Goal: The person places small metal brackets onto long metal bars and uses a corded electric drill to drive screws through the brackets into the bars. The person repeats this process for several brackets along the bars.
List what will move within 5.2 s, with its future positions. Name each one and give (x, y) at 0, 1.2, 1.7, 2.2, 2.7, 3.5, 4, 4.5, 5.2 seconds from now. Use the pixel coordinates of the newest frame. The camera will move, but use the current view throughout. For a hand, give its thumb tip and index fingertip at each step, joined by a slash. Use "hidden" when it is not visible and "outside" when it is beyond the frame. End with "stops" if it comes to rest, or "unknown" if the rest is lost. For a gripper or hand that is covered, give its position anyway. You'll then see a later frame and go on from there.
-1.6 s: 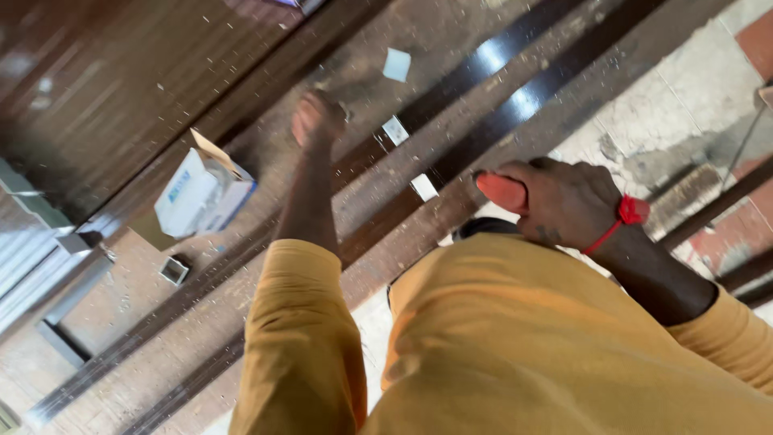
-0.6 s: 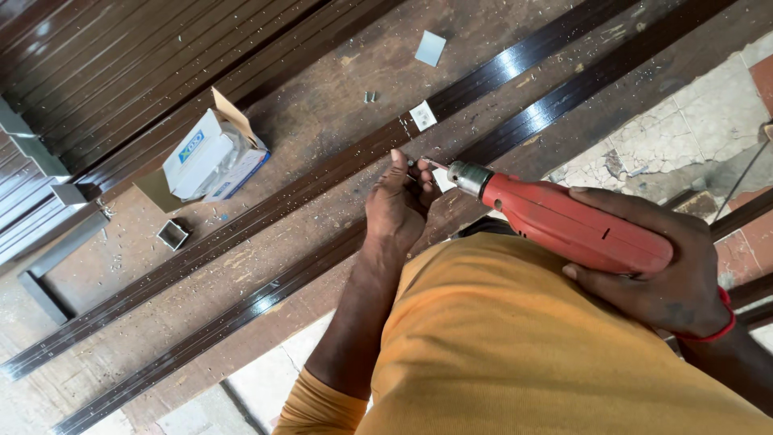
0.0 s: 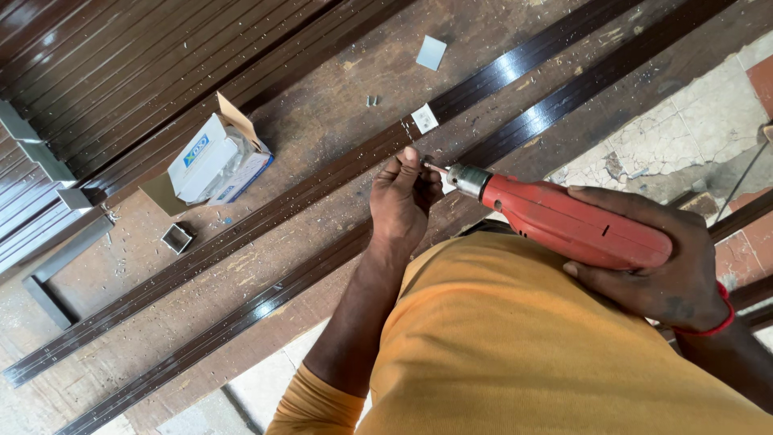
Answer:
red corded electric drill: (562, 219) (601, 200) (600, 195) (600, 194) (598, 192) (533, 205) (511, 195) (484, 195) (477, 172)
small silver angle bracket: (447, 182) (449, 181) (450, 180) (452, 180) (454, 180) (456, 172) stops
small metal screw: (424, 163) (484, 116) (485, 114) (483, 114) (482, 113) (450, 173) (438, 170) hidden hidden
left hand: (408, 152)/(417, 165) (453, 194)/(436, 172) (453, 195)/(436, 171) (455, 195)/(437, 171) (457, 194)/(440, 171) (463, 188)/(449, 166) (468, 183)/(453, 164) stops
right hand: (571, 269)/(580, 194) (595, 253)/(625, 181) (597, 246)/(626, 177) (596, 246)/(625, 175) (595, 243)/(624, 173) (558, 237)/(532, 175) (537, 229)/(505, 169) (514, 210)/(457, 172) (506, 186)/(456, 150)

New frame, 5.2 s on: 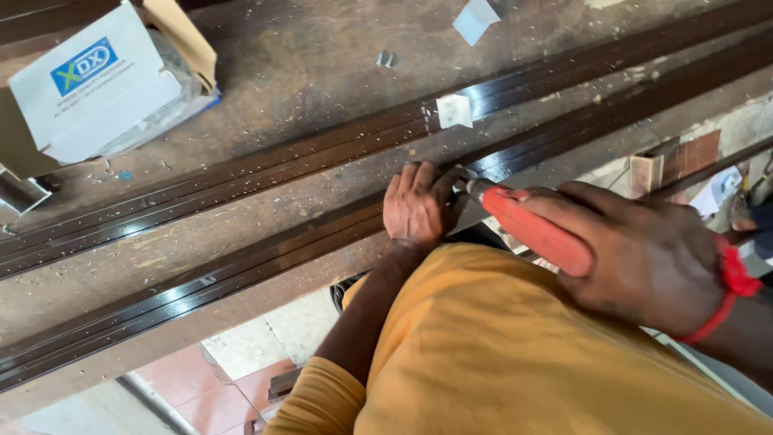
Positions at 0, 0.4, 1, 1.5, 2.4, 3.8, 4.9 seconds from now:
red corded electric drill: (531, 226) (584, 272) (562, 283) (540, 269) (539, 273) (547, 293) (544, 297)
left hand: (463, 194)/(457, 169) (455, 200)/(442, 174) (441, 202)/(423, 169) (430, 198)/(420, 168) (429, 197)/(420, 168) (404, 165)/(410, 159) (458, 207)/(440, 158)
right hand: (556, 251)/(517, 194) (600, 313)/(608, 248) (558, 327)/(580, 271) (536, 309)/(556, 256) (533, 312)/(556, 259) (535, 337)/(568, 276) (538, 339)/(568, 279)

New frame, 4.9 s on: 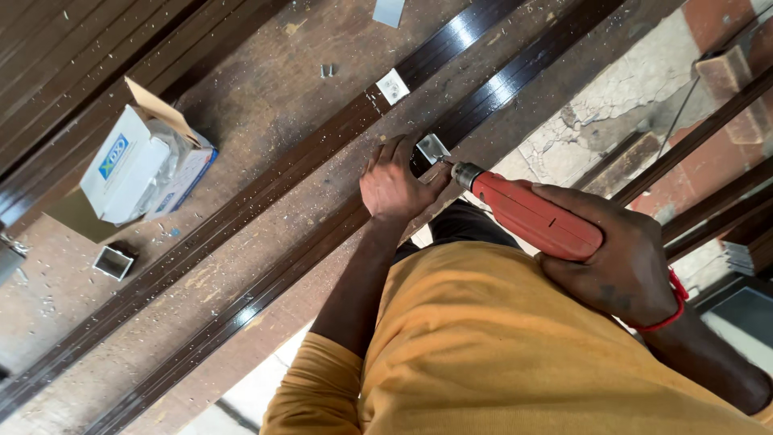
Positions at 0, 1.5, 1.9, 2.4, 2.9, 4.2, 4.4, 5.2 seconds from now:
red corded electric drill: (531, 214) (486, 191) (493, 176) (571, 191) (570, 193) (536, 208) (530, 207) (509, 204)
small metal screw: (324, 71) (324, 71) (324, 71) (322, 80) (321, 89) (445, 150) stops
left hand: (447, 169)/(413, 132) (447, 171)/(438, 144) (439, 164)/(427, 136) (316, 71)/(306, 69) (324, 90)/(326, 87) (453, 164)/(408, 126) (454, 164)/(416, 131) (429, 179)/(412, 137)
right hand: (544, 260)/(545, 187) (520, 218)/(475, 159) (521, 206)/(489, 141) (582, 236)/(586, 161) (572, 246)/(590, 169) (547, 252)/(553, 181) (544, 249)/(543, 182) (530, 243)/(512, 172)

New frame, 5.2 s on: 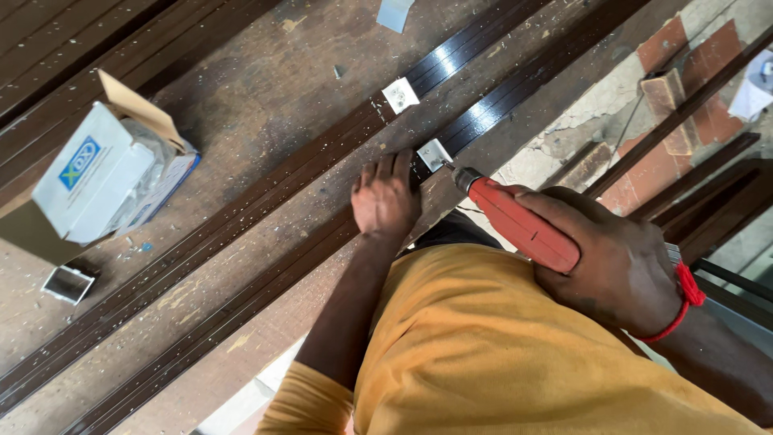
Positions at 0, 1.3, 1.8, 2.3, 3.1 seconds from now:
red corded electric drill: (521, 224) (523, 222) (499, 196) (577, 198) (578, 173)
long brown metal bar: (417, 169) (417, 169) (417, 169) (416, 171) (399, 141)
small silver angle bracket: (434, 155) (434, 155) (434, 155) (435, 156) (418, 128)
small metal screw: (443, 161) (450, 173) (442, 166) (432, 160) (409, 129)
left hand: (422, 190)/(405, 147) (414, 183)/(413, 159) (412, 185)/(411, 158) (406, 191)/(375, 110) (389, 162)/(347, 85)
right hand: (540, 262)/(525, 193) (560, 238)/(510, 208) (511, 214)/(474, 166) (586, 232)/(575, 167) (590, 209)/(588, 147)

